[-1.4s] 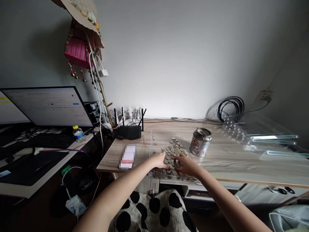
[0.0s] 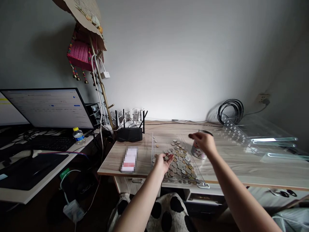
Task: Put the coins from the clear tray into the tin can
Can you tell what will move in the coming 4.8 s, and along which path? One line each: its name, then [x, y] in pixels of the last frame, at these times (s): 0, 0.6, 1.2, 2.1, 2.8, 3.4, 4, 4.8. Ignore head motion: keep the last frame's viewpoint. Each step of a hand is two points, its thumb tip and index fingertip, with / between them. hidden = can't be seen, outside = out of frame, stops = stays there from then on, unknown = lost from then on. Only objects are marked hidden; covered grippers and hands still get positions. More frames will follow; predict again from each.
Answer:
right hand: [191, 136]/[191, 138] [189, 140]/[188, 140] [177, 152]/[175, 153] [170, 162]/[169, 162] [195, 136]/[194, 136] [172, 160]/[170, 160] [205, 133]/[207, 134] [193, 136]/[193, 137]

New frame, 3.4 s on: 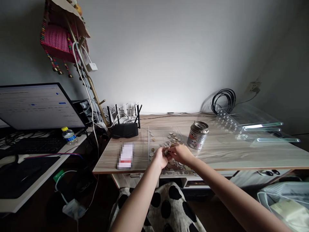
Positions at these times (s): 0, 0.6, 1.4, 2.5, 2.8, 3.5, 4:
left hand: [165, 147]/[167, 148] [168, 149]/[169, 146] [166, 149]/[168, 147] [163, 148]/[165, 147] [164, 152]/[165, 148] [158, 141]/[168, 141] [182, 158]/[184, 153]
right hand: [169, 153]/[168, 154] [201, 125]/[202, 125] [190, 129]/[189, 129] [176, 160]/[179, 159] [186, 137]/[187, 136] [172, 149]/[168, 144] [203, 123]/[203, 122]

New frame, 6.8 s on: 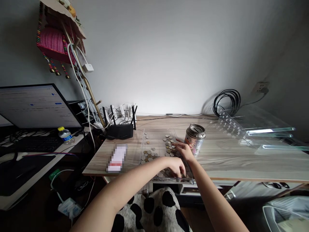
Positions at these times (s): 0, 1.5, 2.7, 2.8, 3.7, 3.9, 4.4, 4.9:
handful of coins: hidden [147, 158] [144, 157] [144, 158] [148, 160] [148, 161] [150, 161] [152, 162]
left hand: [179, 179]/[185, 178] [145, 152]/[147, 151] [144, 152]/[144, 152] [144, 151]/[144, 151] [149, 153]/[150, 151] [150, 153]/[152, 152] [151, 155]/[155, 152] [155, 156]/[158, 152]
right hand: [177, 148]/[172, 145] [162, 174]/[161, 175] [154, 174]/[153, 176] [154, 176]/[155, 177] [149, 153]/[152, 156] [159, 142]/[160, 143] [194, 128]/[196, 127] [151, 155]/[149, 152]

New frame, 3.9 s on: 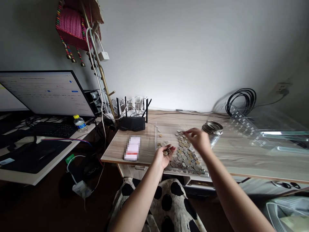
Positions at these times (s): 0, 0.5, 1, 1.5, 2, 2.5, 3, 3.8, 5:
left hand: [169, 146]/[170, 144] [170, 147]/[173, 145] [175, 149]/[176, 145] [174, 149]/[176, 147] [176, 148]/[176, 149] [174, 150]/[176, 147] [176, 149]/[176, 146] [175, 149]/[175, 146] [175, 147]/[175, 144]
right hand: [180, 135]/[180, 137] [215, 125]/[216, 124] [171, 147]/[167, 144] [217, 124]/[215, 123] [178, 148]/[176, 150] [216, 123]/[216, 122] [197, 130]/[194, 129] [209, 123]/[208, 122] [175, 147]/[176, 152]

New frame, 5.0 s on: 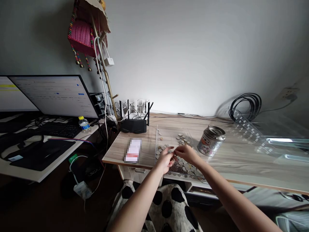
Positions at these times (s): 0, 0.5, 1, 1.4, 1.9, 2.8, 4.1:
left hand: [175, 152]/[175, 148] [173, 154]/[173, 151] [174, 150]/[173, 146] [171, 148]/[176, 151] [170, 150]/[173, 151] [165, 148]/[169, 149] [170, 149]/[171, 149]
right hand: [174, 151]/[176, 157] [219, 130]/[219, 131] [174, 151]/[174, 158] [185, 139]/[185, 144] [206, 131]/[206, 130] [167, 160]/[162, 157] [208, 133]/[205, 129]

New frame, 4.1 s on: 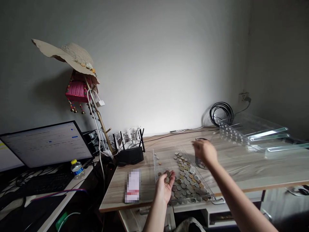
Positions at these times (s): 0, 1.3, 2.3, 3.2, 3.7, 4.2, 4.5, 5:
large gold coin: hidden hidden [167, 180] [170, 181] [176, 183] [196, 168] [197, 173] [197, 171]
left hand: [168, 173]/[169, 172] [169, 174]/[171, 171] [163, 171]/[169, 169] [159, 169]/[168, 166] [159, 169]/[167, 164] [163, 170]/[167, 165] stops
right hand: [194, 146]/[191, 144] [203, 139]/[203, 139] [200, 140]/[201, 142] [171, 184]/[170, 182] [181, 180]/[183, 192] [197, 164]/[199, 172] [201, 170]/[205, 179] [202, 168]/[202, 178]

